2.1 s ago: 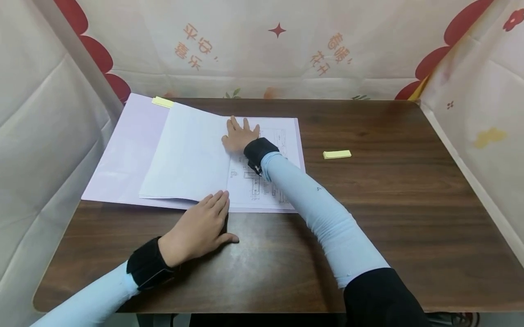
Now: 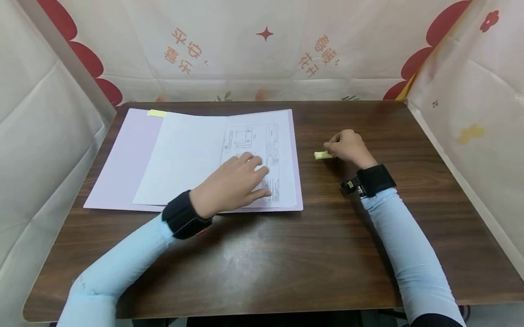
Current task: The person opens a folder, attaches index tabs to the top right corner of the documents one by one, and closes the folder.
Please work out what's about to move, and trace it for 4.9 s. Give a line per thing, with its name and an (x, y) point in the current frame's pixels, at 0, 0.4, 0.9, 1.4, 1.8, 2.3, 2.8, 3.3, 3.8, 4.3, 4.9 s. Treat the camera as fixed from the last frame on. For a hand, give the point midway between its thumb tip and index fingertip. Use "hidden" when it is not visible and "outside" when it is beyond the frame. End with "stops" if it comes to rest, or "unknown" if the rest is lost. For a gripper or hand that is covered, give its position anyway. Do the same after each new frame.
yellow index tab: hidden hidden (335, 153) (338, 150) (341, 147) (347, 150) (345, 148) (357, 143) (354, 137) (346, 129) (294, 117)
left hand: (276, 184) (321, 171) (331, 173) (334, 169) (331, 168) (331, 168) (331, 169) (333, 168) (341, 170) (312, 145) (288, 155)
right hand: (334, 148) (344, 143) (349, 144) (346, 149) (348, 151) (355, 151) (350, 150) (362, 145) (357, 139) (349, 130) (301, 118)

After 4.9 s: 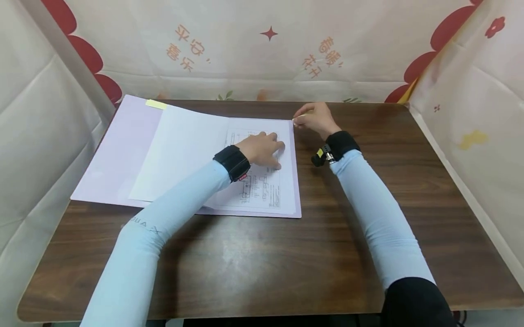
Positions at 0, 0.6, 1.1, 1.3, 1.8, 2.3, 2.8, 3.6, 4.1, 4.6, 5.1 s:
yellow index tab: (297, 118) (282, 125) (283, 125) (284, 124) (283, 124) (286, 124) (292, 125) stops
left hand: (290, 157) (290, 157) (290, 158) (290, 158) (291, 157) (291, 157) (292, 157) (285, 159) (268, 182) (263, 198) (263, 199)
right hand: (304, 119) (287, 121) (290, 123) (290, 123) (292, 123) (301, 123) (308, 119) (293, 184) (293, 190) stops

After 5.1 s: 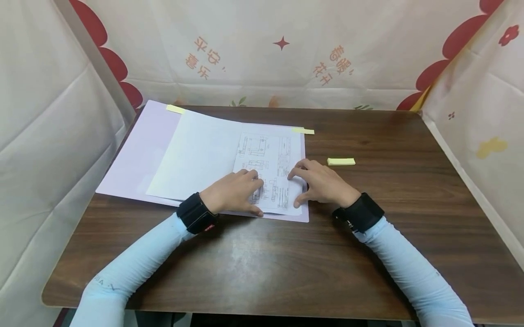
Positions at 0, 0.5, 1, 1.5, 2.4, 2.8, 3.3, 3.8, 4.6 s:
white technical drawing sheet: (268, 168) (269, 167) (267, 162) (268, 156) (228, 146) (207, 147) (204, 156) (197, 156) (196, 155)
yellow index tab: (303, 131) (303, 131) (303, 130) (302, 125) (248, 66) (197, 77) (184, 101) (179, 106) (179, 106)
left hand: (272, 201) (273, 202) (268, 196) (263, 186) (218, 192) (191, 196) (187, 202) (234, 192) (238, 198)
right hand: (300, 192) (300, 191) (298, 187) (303, 175) (252, 177) (248, 175) (247, 176) (246, 172) (244, 157)

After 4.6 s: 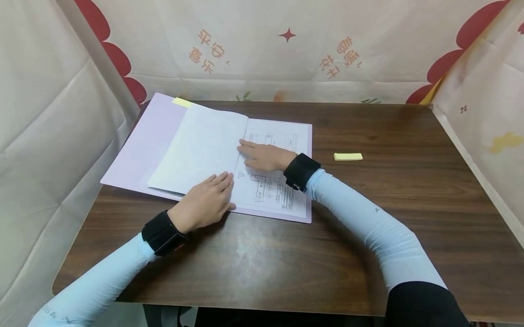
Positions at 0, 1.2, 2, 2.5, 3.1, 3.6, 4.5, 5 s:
left hand: (243, 195) (242, 195) (244, 195) (253, 192) (256, 188) (296, 168) (353, 177) (352, 173)
right hand: (249, 154) (246, 129) (319, 138) (350, 156) (354, 152) (363, 147) (366, 150) (367, 151)

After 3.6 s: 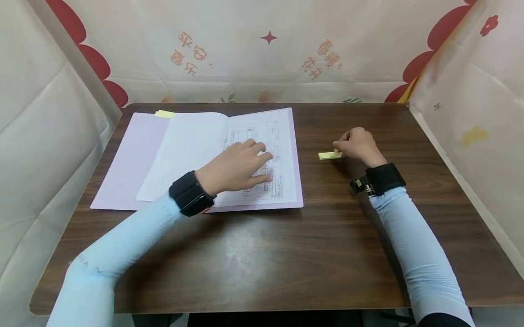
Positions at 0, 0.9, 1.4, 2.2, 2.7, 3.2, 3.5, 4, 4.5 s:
yellow index tab: (337, 150) (339, 153) (341, 152) (349, 153) (373, 148) (372, 143) (369, 136) (345, 125) (311, 114)
left hand: (280, 169) (336, 176) (335, 171) (333, 172) (335, 170) (356, 165) (338, 150) (284, 147) (283, 156)
right hand: (345, 146) (348, 149) (349, 150) (357, 151) (381, 147) (376, 143) (370, 136) (348, 124) (311, 118)

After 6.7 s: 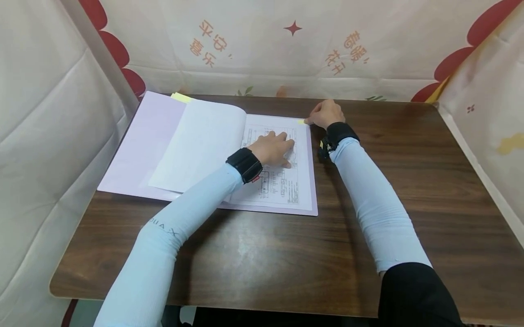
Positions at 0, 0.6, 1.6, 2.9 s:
yellow index tab: (183, 96) (183, 96) (183, 96) (187, 77)
left hand: (300, 156) (301, 157) (270, 152) (124, 120)
right hand: (318, 118) (338, 114) (310, 158) (311, 158)

